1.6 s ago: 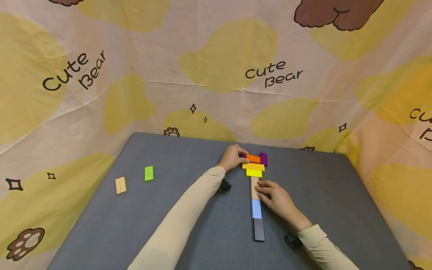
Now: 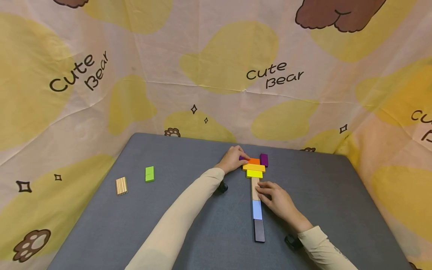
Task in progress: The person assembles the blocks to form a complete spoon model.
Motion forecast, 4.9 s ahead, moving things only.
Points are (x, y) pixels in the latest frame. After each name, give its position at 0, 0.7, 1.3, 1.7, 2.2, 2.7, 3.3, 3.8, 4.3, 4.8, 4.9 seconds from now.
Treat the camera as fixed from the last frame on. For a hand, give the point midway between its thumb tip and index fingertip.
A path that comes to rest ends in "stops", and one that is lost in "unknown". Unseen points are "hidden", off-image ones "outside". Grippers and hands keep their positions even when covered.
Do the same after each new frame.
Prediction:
striped wooden block: (121, 185) (121, 185) (121, 185) (121, 185) (121, 185) (121, 185) (120, 186) (121, 187) (124, 185) (129, 180) (131, 178)
left hand: (247, 161) (245, 161) (246, 161) (236, 158) (201, 167) (148, 167) (119, 182) (119, 184) (119, 185) (122, 181) (124, 180)

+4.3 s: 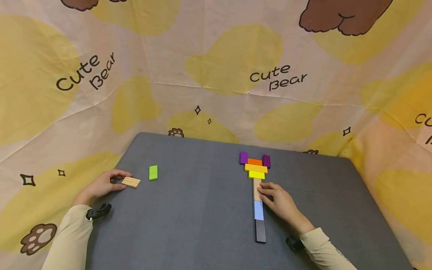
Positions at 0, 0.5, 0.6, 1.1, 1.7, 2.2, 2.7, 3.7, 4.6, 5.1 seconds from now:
striped wooden block: (131, 181) (136, 177) (138, 175) (158, 169) (194, 165) (219, 162) (240, 159) (255, 155) stops
left hand: (126, 182) (129, 179) (131, 177) (151, 171) (187, 166) (213, 163) (233, 159) (248, 155) (248, 155) (253, 158)

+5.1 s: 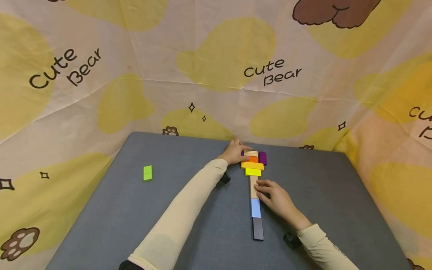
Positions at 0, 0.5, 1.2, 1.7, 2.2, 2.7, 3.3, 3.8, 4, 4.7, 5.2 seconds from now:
left hand: (249, 154) (249, 155) (254, 154) (261, 154) (262, 156) (262, 156) (259, 155) (253, 152) (242, 151) (187, 167) (148, 168)

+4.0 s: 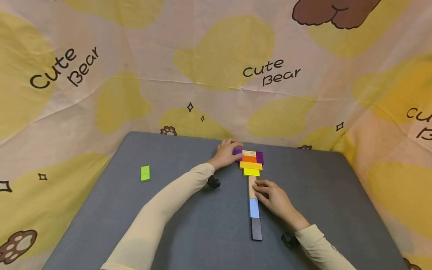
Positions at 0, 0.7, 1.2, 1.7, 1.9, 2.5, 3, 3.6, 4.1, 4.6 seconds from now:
lime green block: (145, 173) (145, 173) (145, 173) (145, 173) (147, 173) (150, 171) (162, 165) (195, 156) (220, 148) (237, 145)
left hand: (241, 151) (187, 166) (149, 167) (143, 169) (145, 170) (143, 173) (155, 167) (188, 158) (214, 149) (231, 145)

